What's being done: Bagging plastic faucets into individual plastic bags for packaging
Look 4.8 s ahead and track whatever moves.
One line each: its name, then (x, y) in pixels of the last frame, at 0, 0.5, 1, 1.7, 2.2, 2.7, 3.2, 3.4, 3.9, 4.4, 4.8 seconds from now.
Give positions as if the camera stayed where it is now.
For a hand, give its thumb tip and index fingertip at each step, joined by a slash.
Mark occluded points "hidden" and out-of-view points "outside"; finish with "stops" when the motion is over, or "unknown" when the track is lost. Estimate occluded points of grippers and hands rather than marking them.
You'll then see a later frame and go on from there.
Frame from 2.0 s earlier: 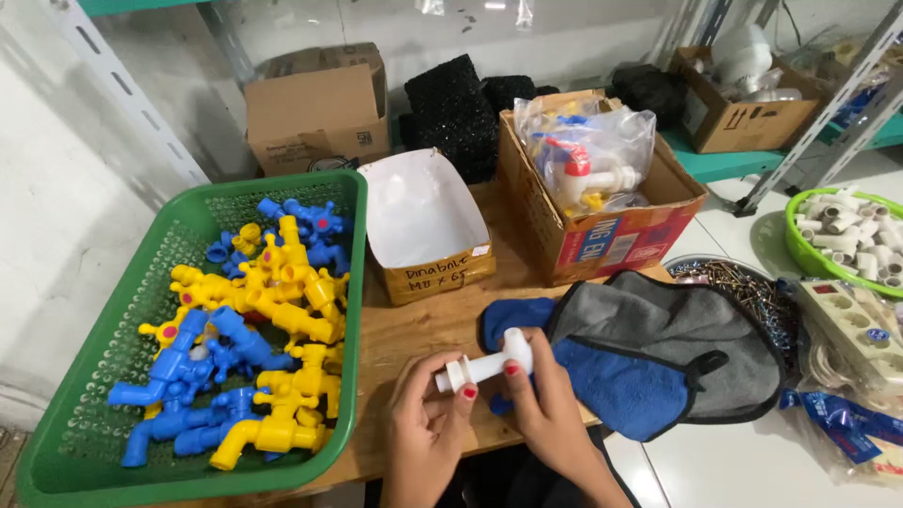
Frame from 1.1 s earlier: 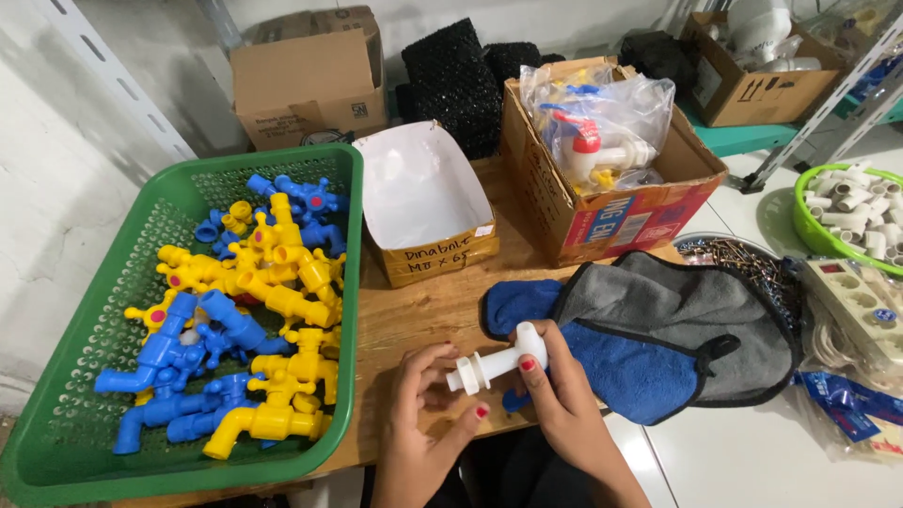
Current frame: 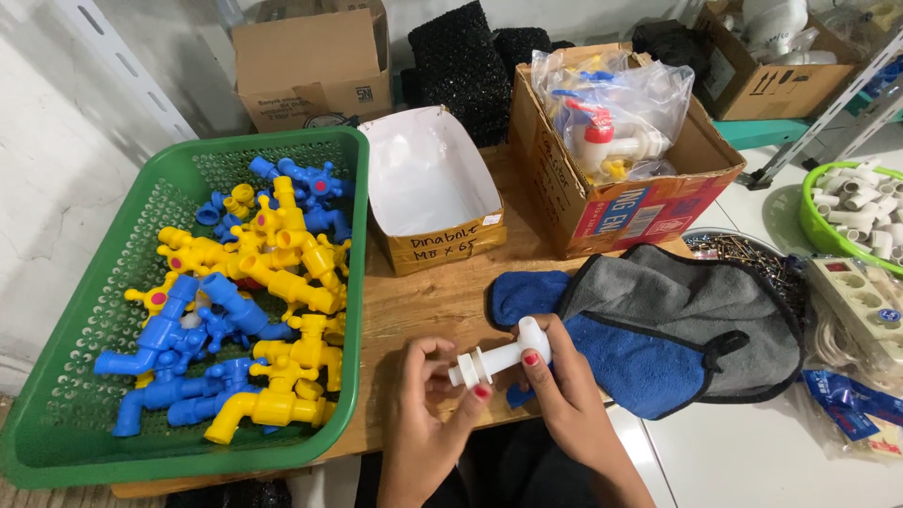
left hand: (485, 384)/(457, 351) (485, 382)/(469, 353) (458, 364)/(471, 382) (454, 366)/(465, 381) (479, 390)/(476, 371) (490, 392)/(474, 368) (489, 391)/(473, 356) (495, 398)/(476, 376) (489, 392)/(475, 367) (492, 391)/(476, 360) (495, 405)/(471, 347)

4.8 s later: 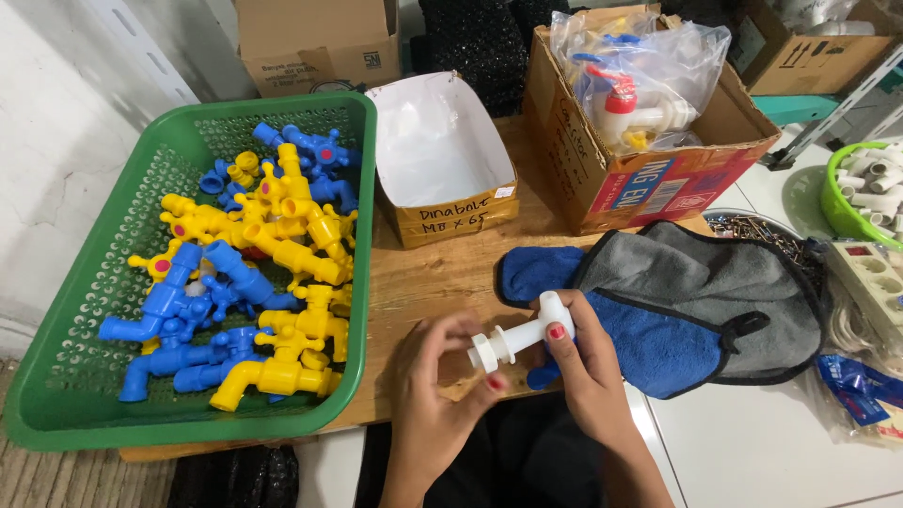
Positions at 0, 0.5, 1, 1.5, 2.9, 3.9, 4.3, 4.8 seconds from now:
white plastic nut: (484, 353) (484, 359) (477, 361) (473, 358) (481, 375) (473, 367) stops
left hand: (506, 379)/(480, 321) (506, 374)/(484, 360) (492, 372)/(482, 350) (486, 366)/(475, 345) (471, 350)/(455, 400) (505, 383)/(480, 353) (508, 390)/(483, 338) (492, 365)/(478, 351)

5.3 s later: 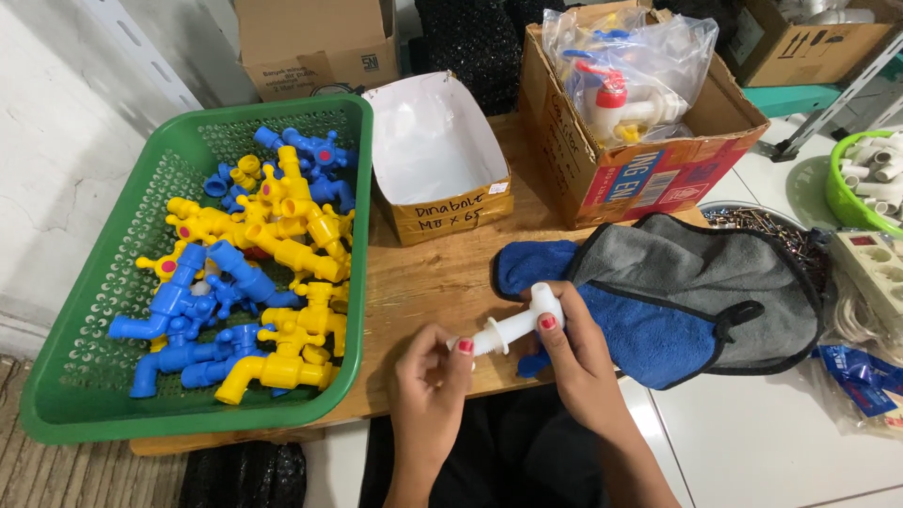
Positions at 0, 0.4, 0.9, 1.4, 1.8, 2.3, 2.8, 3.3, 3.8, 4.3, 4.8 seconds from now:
white plastic faucet with blue lever: (518, 326) (545, 304) (525, 316) (518, 322) (518, 326) (550, 309) (520, 325) (515, 333) (512, 334) (523, 325) (589, 291)
white plastic nut: (457, 349) (468, 323) (478, 319) (489, 314) stops
clear ring washer: hidden hidden (491, 328) (488, 337) (488, 346) (521, 320) (489, 341) (481, 357) (476, 359) (483, 350) (388, 368)
left hand: (469, 342)/(459, 367) (477, 338)/(475, 307) (513, 341)/(496, 302) (499, 343)/(486, 323) (502, 350)/(484, 335) (469, 341)/(462, 344) (506, 348)/(491, 323) (492, 355)/(475, 351) (484, 363)/(465, 353) (502, 351)/(485, 336) (415, 332)/(395, 353)
right hand: (543, 316)/(525, 299) (577, 305)/(560, 289) (550, 313)/(537, 294) (542, 318)/(529, 302) (541, 318)/(526, 304) (581, 303)/(566, 290) (547, 319)/(532, 305) (541, 324)/(525, 309) (539, 326)/(524, 310) (551, 316)/(537, 304) (618, 286)/(597, 281)

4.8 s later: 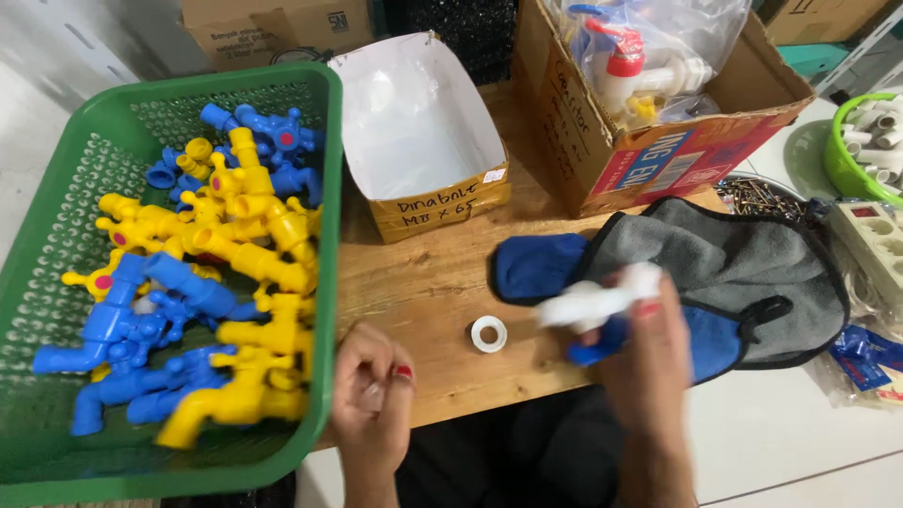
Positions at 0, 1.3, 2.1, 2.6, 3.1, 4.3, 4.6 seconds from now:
white plastic faucet with blue lever: (604, 302) (557, 320) (555, 325) (563, 326) (573, 328) (559, 344) (558, 345)
clear ring washer: (372, 397) (432, 350) stops
right hand: (641, 300)/(612, 288) (590, 308)/(568, 297) (587, 316)/(564, 299) (593, 319)/(572, 298) (602, 314)/(576, 302) (586, 324)/(565, 301) (585, 327)/(564, 306)

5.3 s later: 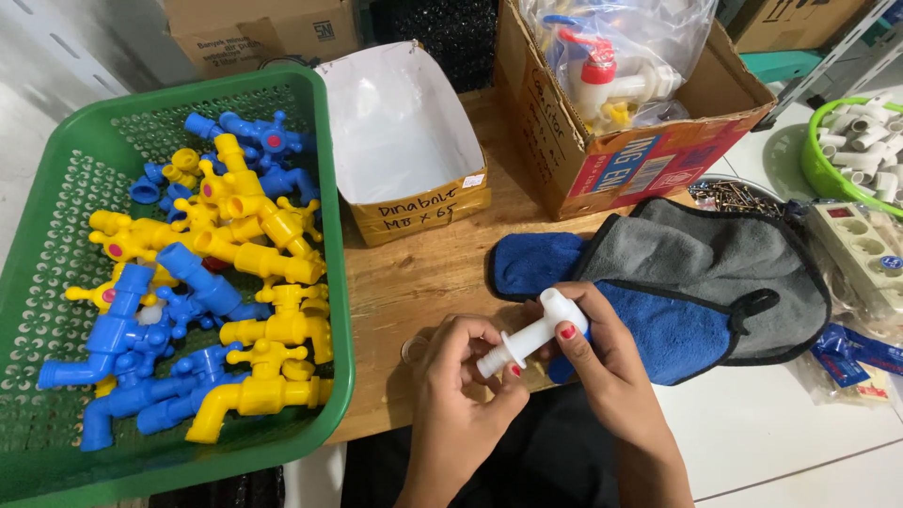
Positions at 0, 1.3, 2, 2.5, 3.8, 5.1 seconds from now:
white plastic faucet with blue lever: (532, 337) (537, 341) (538, 350) (531, 348) (535, 346) (558, 324)
left hand: (510, 376)/(502, 348) (519, 375)/(507, 357) (522, 387)/(501, 380) (518, 384)/(506, 373) (516, 386)/(503, 376) (448, 374)/(473, 303)
right hand: (564, 327)/(546, 304) (566, 324)/(545, 306) (566, 328)/(538, 309) (558, 328)/(535, 310) (564, 329)/(539, 309) (587, 303)/(560, 297)

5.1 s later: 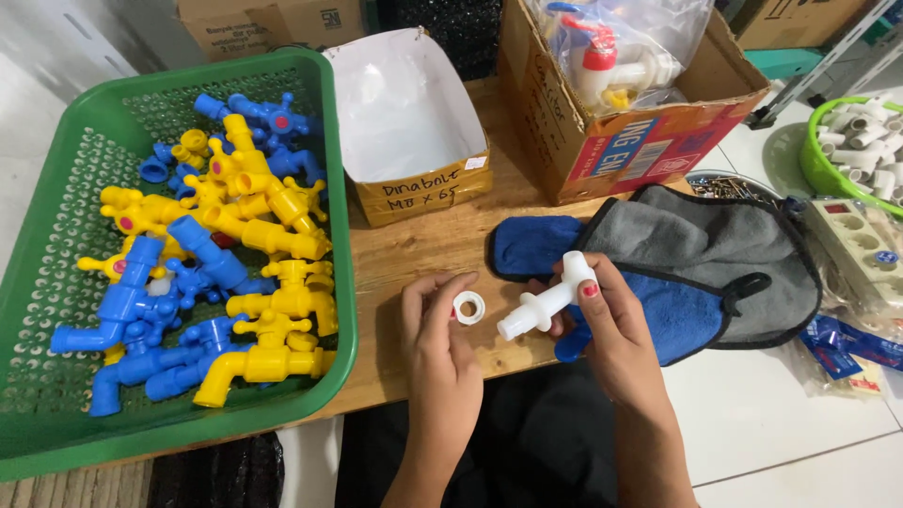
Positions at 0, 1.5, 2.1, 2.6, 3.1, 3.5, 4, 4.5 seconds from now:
white plastic faucet with blue lever: (553, 299) (492, 373) (448, 307) (434, 313) (466, 321) (472, 325) (476, 331) (483, 330)
blue and grey cloth: (673, 274) (673, 274) (673, 274) (671, 272) (654, 298) (639, 323) (625, 312) (619, 302)
left hand: (446, 346)/(472, 277) (480, 380)/(505, 359) (434, 333)/(430, 296) (419, 329)/(420, 308) (459, 334)/(452, 303) (459, 338)/(457, 315) (465, 340)/(471, 328) (474, 345)/(474, 310)
right hand: (581, 278)/(556, 274) (690, 332)/(757, 295) (666, 362)/(661, 372) (668, 355)/(660, 352) unknown

